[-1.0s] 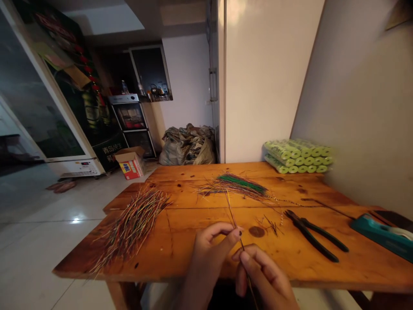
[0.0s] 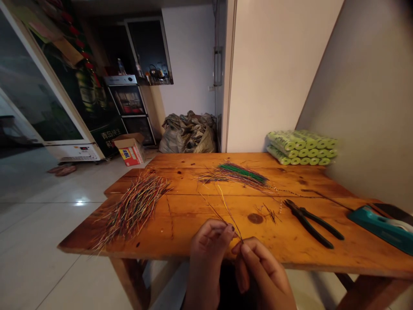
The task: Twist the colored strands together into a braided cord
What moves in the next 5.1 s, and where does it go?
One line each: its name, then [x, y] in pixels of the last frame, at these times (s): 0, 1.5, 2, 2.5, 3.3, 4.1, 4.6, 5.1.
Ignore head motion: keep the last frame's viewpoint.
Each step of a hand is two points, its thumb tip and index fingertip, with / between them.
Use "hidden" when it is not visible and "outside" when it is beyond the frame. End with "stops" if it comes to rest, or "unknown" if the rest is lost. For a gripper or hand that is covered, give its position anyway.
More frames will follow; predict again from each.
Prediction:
bundle of thin brown and yellow strands: [240, 239] [236, 235] [233, 234] [235, 236] [235, 235] [232, 249] [209, 264] [175, 262]
left hand: [233, 226]/[229, 232] [231, 226]/[223, 231] [229, 224]/[221, 226] [227, 224]/[225, 221] [233, 227]/[227, 231] [234, 246]/[226, 247] [215, 265]/[219, 270] [171, 250]/[169, 249]
right hand: [243, 245]/[242, 268] [237, 241]/[234, 260] [235, 240]/[230, 256] [235, 241]/[231, 256] [238, 242]/[235, 261] [239, 260]/[232, 277] unknown

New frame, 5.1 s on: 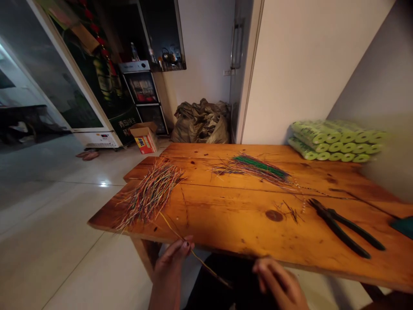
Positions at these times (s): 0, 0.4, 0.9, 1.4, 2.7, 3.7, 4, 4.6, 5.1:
bundle of thin brown and yellow strands: [192, 251] [206, 250] [227, 253] [236, 253] [251, 266] [255, 270] [260, 269] [254, 270] [256, 267]
left hand: [188, 240]/[185, 238] [202, 235]/[196, 226] [225, 241]/[222, 237] [232, 238]/[230, 239] [255, 257]/[239, 254] [255, 270]/[245, 260] [260, 282]/[262, 262] [254, 265]/[246, 268] [253, 264]/[254, 262]

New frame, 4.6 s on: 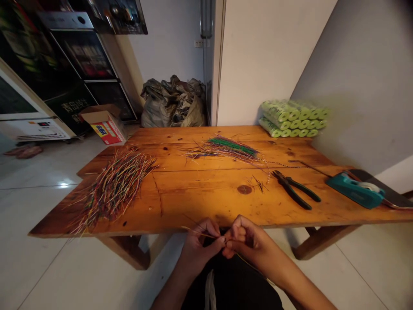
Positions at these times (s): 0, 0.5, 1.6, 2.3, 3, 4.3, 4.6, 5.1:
bundle of thin brown and yellow strands: [224, 241] [227, 238] [223, 227] [224, 227] [225, 224] [222, 228] stops
left hand: [224, 237]/[217, 241] [224, 236]/[226, 234] [221, 225]/[223, 229] [221, 226]/[222, 231] [223, 225]/[224, 228] [218, 227]/[221, 229] stops
right hand: [225, 243]/[237, 237] [235, 235]/[238, 241] [233, 230]/[231, 224] [227, 229]/[228, 234] [225, 228]/[232, 230] [230, 227]/[232, 229] [226, 230]/[232, 233] [228, 229]/[232, 219]

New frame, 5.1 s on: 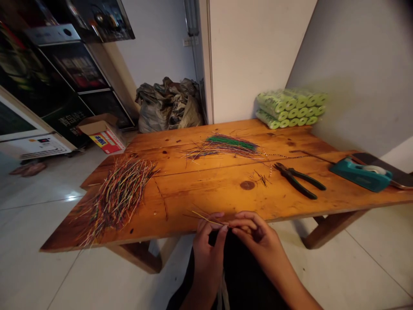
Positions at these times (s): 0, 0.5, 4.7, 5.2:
left hand: [224, 225]/[227, 231] [223, 225]/[224, 229] [202, 175]/[196, 173] [200, 166]/[197, 168]

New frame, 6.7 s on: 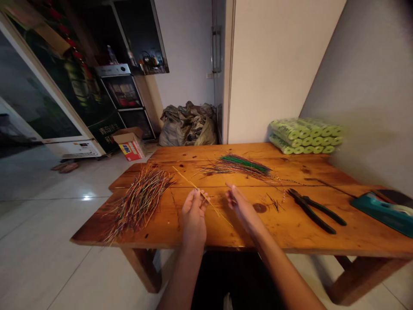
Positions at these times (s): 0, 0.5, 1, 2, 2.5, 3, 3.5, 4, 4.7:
bunch of thin yellow strands: [199, 190] [199, 194] [208, 201] [214, 207] [226, 210] [226, 214] [228, 221] [222, 217] [227, 218]
left hand: [200, 191]/[200, 190] [202, 197]/[202, 196] [206, 199]/[203, 190] [201, 199]/[199, 193] [224, 211]/[223, 208] [225, 215]/[223, 212] [232, 220]/[233, 220] [228, 219]/[228, 221] [232, 221]/[234, 222]
right hand: [232, 186]/[223, 183] [241, 201]/[228, 191] [227, 217]/[217, 210] [260, 252]/[257, 262] [249, 220]/[242, 224] [241, 229]/[233, 234] [245, 226]/[238, 233] unknown

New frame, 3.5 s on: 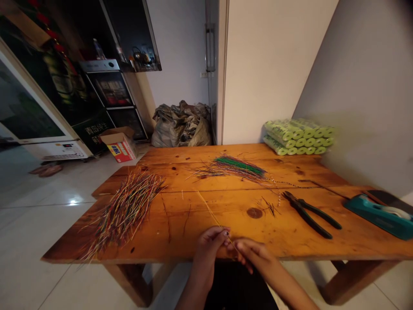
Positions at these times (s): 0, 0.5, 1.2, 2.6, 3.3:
bunch of thin yellow strands: [223, 231] [216, 227] [222, 228] [233, 222] [231, 225]
single pale strand: hidden hidden [276, 181] [226, 220] [226, 222]
left hand: [228, 230]/[228, 230] [223, 229]/[223, 230] [228, 231]/[230, 231] [238, 228]/[239, 228] [238, 230]/[239, 233]

